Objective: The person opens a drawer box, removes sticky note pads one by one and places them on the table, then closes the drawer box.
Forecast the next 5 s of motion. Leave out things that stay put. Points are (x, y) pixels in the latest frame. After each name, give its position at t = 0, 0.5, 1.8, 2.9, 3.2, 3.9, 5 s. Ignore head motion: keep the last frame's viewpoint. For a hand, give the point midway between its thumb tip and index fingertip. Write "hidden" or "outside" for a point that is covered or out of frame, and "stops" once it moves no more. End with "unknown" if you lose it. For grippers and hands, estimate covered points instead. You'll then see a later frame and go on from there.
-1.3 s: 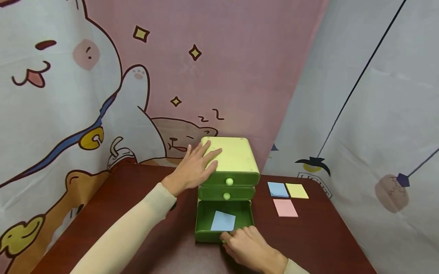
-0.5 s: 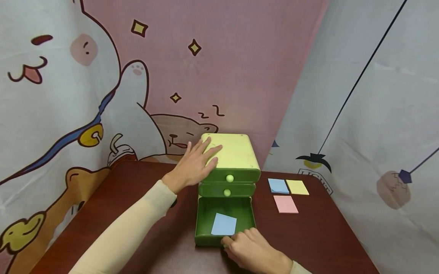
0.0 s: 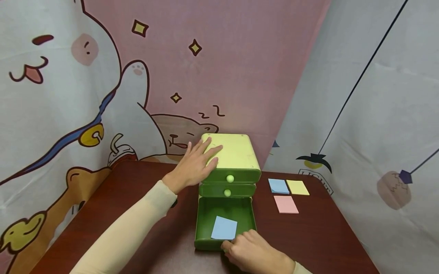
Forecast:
right hand: (235, 255) (232, 255) (224, 227) (221, 238) (222, 238) (221, 232) (222, 232)

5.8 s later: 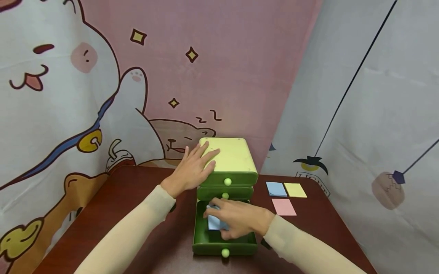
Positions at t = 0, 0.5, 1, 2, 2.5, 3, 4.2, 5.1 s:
blue sticky note pad: (217, 220) (221, 220) (231, 216) (256, 209) (267, 203) (276, 200) (285, 194) (295, 195)
right hand: (217, 227) (221, 223) (232, 221) (258, 214) (270, 207) (278, 203) (287, 197) (297, 198)

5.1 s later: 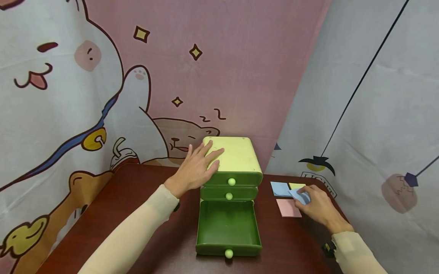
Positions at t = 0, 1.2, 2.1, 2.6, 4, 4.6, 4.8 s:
blue sticky note pad: (300, 196) (305, 204) (305, 205) (306, 205) (311, 208) stops
right hand: (302, 199) (310, 207) (309, 206) (308, 205) (270, 214) (249, 232) (244, 238)

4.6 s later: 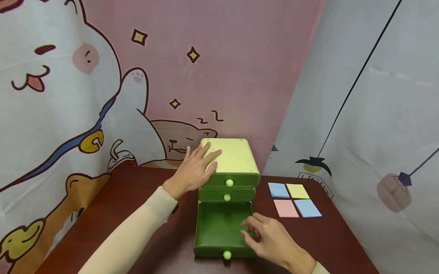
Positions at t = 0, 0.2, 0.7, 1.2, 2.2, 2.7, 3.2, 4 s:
green plastic drawer with round knob: (226, 234) (226, 234) (226, 234) (226, 234) (225, 233) (226, 230) (226, 226) (227, 220)
right hand: (247, 233) (242, 239) (235, 252) (230, 262) (232, 262) (232, 254) (233, 245) (233, 236)

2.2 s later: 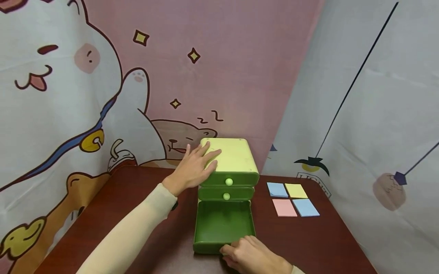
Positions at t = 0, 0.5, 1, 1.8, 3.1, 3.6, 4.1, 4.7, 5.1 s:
green plastic drawer with round knob: (225, 231) (225, 228) (226, 224) (226, 219) (225, 211) (225, 208) stops
right hand: (231, 260) (232, 251) (232, 243) (233, 234) (230, 219) (230, 215) stops

